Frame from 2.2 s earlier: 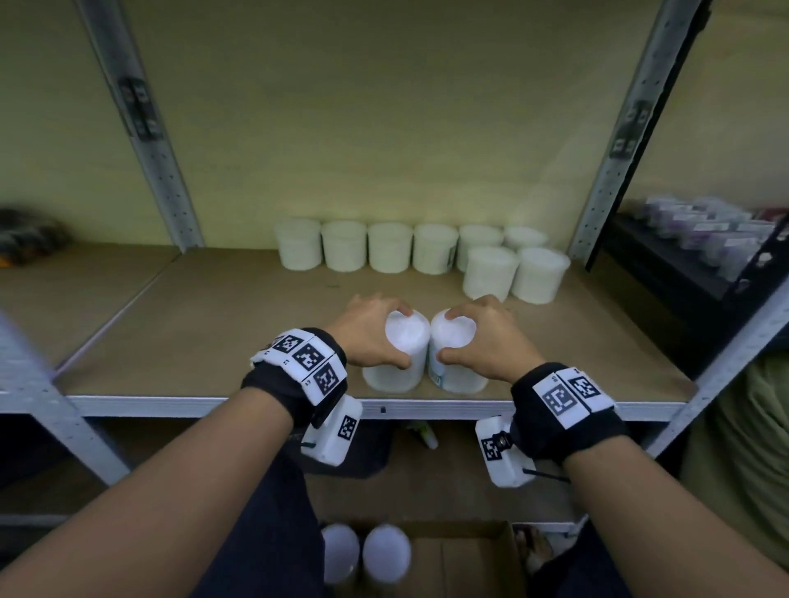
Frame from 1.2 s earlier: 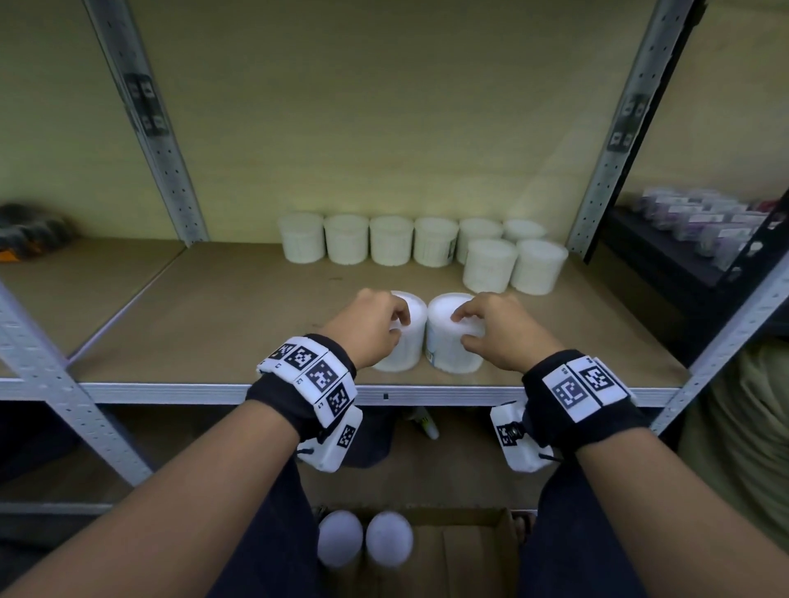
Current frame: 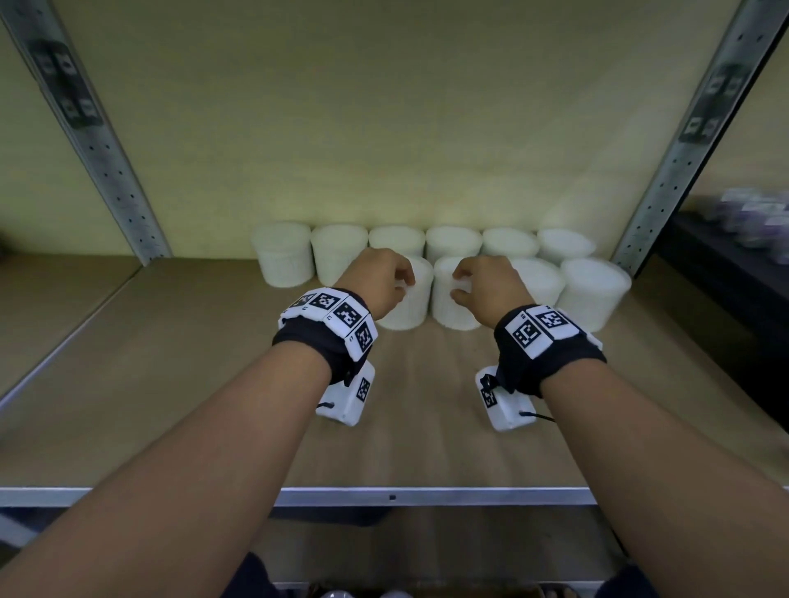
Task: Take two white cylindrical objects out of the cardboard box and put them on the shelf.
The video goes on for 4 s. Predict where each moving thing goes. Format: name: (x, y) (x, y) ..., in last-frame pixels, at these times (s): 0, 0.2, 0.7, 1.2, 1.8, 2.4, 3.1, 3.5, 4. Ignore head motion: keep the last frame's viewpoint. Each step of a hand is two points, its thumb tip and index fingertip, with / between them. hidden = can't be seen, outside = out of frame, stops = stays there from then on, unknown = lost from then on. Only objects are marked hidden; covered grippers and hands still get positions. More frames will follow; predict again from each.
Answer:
white cylindrical tub: (337, 594) (337, 594) (337, 594) (337, 594) (337, 594) outside outside (352, 597) (359, 543)
white cylindrical tub: (396, 594) (396, 594) (396, 594) (396, 594) (396, 594) outside outside (410, 576) (446, 519)
left hand: (402, 283)/(411, 279) (401, 286)/(410, 278) (394, 372)/(391, 330) (354, 562)/(350, 518) outside outside outside outside/(353, 571) outside/(369, 511)
right hand: (455, 288)/(459, 273) (456, 290)/(459, 271) (454, 372)/(453, 338) (406, 544)/(401, 522) outside outside/(380, 595) outside outside/(396, 567) outside/(439, 523)

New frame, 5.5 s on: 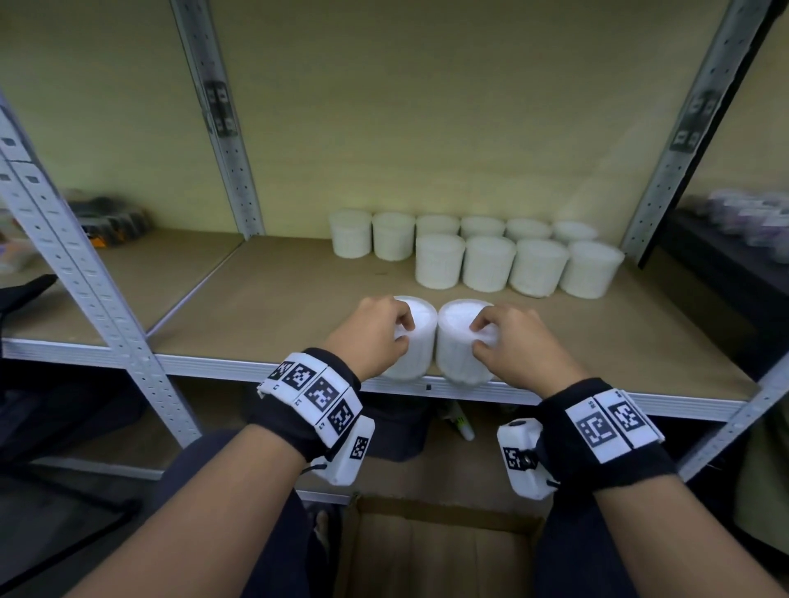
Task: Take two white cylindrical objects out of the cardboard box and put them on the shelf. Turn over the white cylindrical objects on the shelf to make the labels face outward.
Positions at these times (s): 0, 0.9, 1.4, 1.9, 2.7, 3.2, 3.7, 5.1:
white cylindrical tub: (413, 338) (358, 292) (348, 261) (351, 254) (342, 252) stops
white cylindrical tub: (464, 340) (399, 290) (383, 260) (384, 256) (392, 253) stops
left hand: (406, 329)/(412, 321) (348, 284)/(356, 279) (339, 250)/(346, 249) (341, 245)/(347, 243) (539, 233)/(528, 218) (568, 249)/(547, 242) stops
right hand: (478, 339)/(473, 325) (406, 285)/(405, 277) (388, 250)/(388, 247) (388, 248)/(387, 241) (567, 227)/(568, 225) (591, 247)/(613, 247) (589, 247)/(610, 247) (589, 254)/(595, 241)

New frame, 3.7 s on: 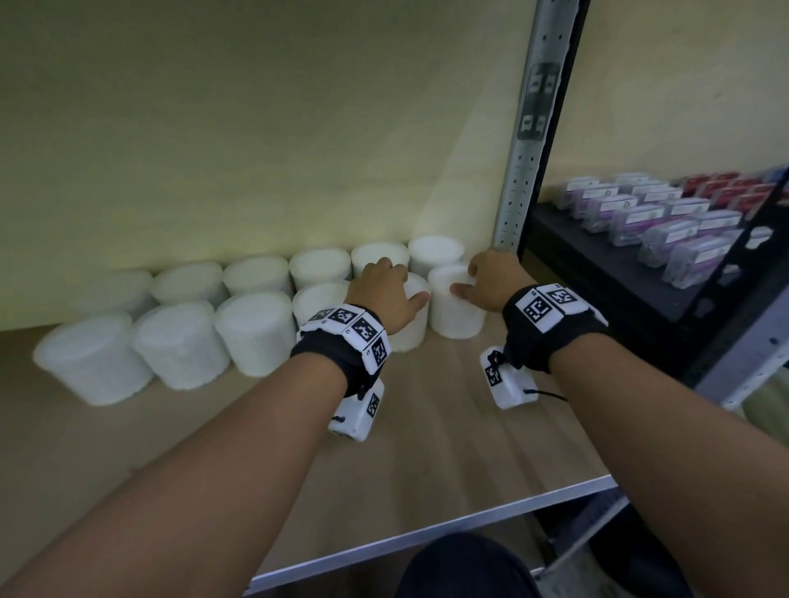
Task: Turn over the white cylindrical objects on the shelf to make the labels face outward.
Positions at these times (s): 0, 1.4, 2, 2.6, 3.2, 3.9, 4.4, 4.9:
left hand: (426, 292)/(404, 277) (423, 294)/(403, 283) (423, 294)/(403, 281) (423, 294)/(403, 282) (423, 294)/(403, 281) (423, 294)/(403, 282) (423, 298)/(406, 281) (404, 300)/(415, 275)
right hand: (451, 281)/(475, 272) (453, 287)/(458, 265) (444, 288)/(472, 275) (468, 286)/(447, 268) (439, 285)/(467, 272) (460, 291)/(445, 272) stops

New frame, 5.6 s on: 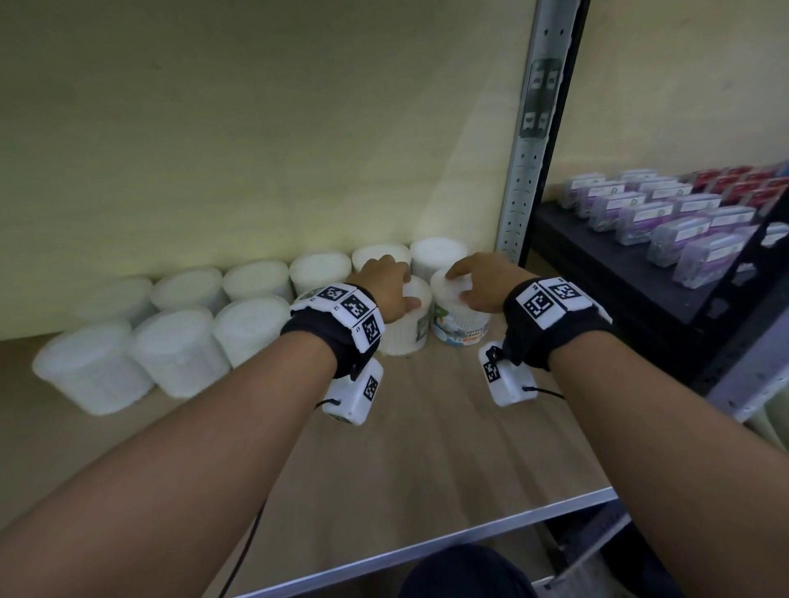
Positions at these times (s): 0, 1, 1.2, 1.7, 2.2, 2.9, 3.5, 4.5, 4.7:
white cylindrical tub: (407, 319) (407, 320) (401, 320) (407, 319) (408, 318) (411, 320) (430, 379) (461, 454) (447, 455)
white cylindrical tub: (459, 308) (458, 309) (459, 308) (459, 308) (459, 309) (459, 312) (490, 379) (546, 468) (524, 484)
left hand: (419, 298)/(404, 276) (420, 300)/(405, 275) (405, 302)/(416, 274) (424, 295)/(395, 278) (418, 299)/(401, 274) (420, 303)/(402, 278) (444, 362)/(422, 329) (486, 441)/(456, 395) (438, 402)/(422, 361)
right hand: (464, 290)/(447, 272) (464, 290)/(447, 273) (465, 289)/(448, 272) (461, 292)/(448, 274) (463, 291)/(448, 273) (464, 297)/(452, 276) (495, 356)/(482, 324) (556, 426)/(521, 387) (531, 386)/(511, 338)

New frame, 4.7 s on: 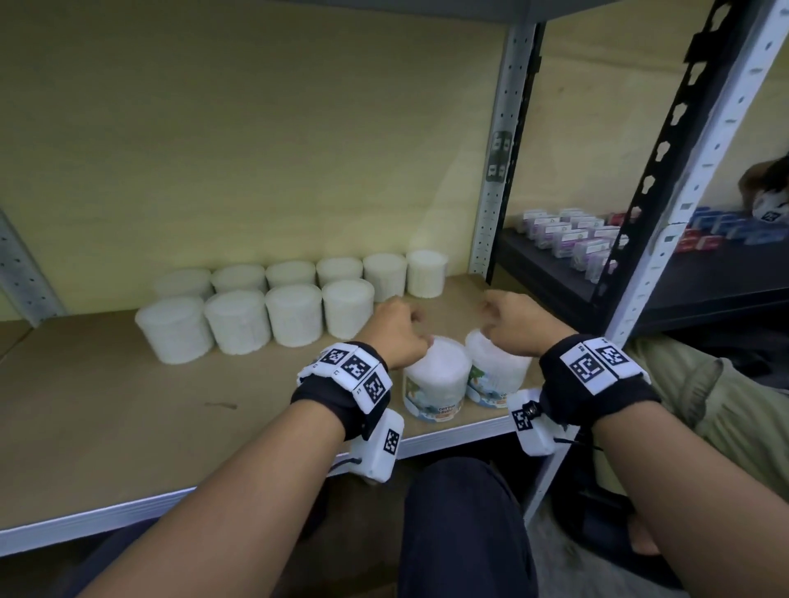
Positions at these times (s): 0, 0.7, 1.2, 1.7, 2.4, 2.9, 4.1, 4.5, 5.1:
left hand: (430, 335)/(419, 316) (291, 293)/(283, 279) (305, 302)/(293, 287) (305, 302)/(295, 287) (305, 302)/(295, 288) (306, 302)/(295, 288) (305, 303)/(296, 288) (303, 304)/(297, 288) (294, 289)/(292, 281)
right hand: (487, 327)/(476, 303) (340, 283)/(349, 273) (333, 299)/(347, 276) (350, 299)/(341, 281) (331, 295)/(354, 281) (351, 293)/(338, 276) (356, 297)/(334, 281) stops

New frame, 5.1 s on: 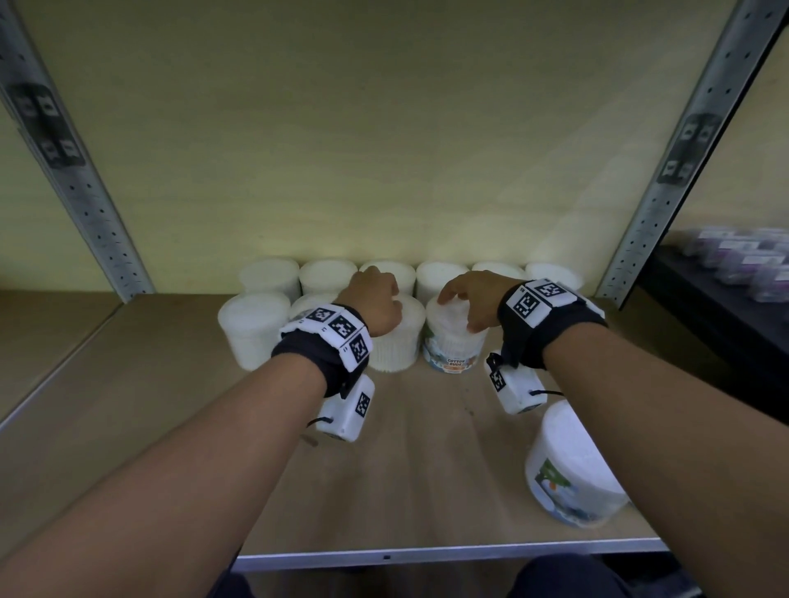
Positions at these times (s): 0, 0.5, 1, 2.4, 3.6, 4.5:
white cylindrical tub: (397, 337) (398, 337) (397, 336) (394, 350) (401, 466) (401, 462)
white cylindrical tub: (452, 334) (453, 335) (453, 335) (458, 352) (494, 477) (492, 484)
left hand: (396, 304)/(392, 291) (406, 317)/(401, 293) (408, 304)/(394, 286) (378, 336)/(415, 315) (388, 465)/(435, 423) (318, 357)/(326, 336)
right hand: (474, 324)/(441, 299) (472, 322)/(442, 297) (474, 321)/(444, 296) (478, 342)/(447, 311) (526, 480)/(471, 420) (394, 351)/(392, 333)

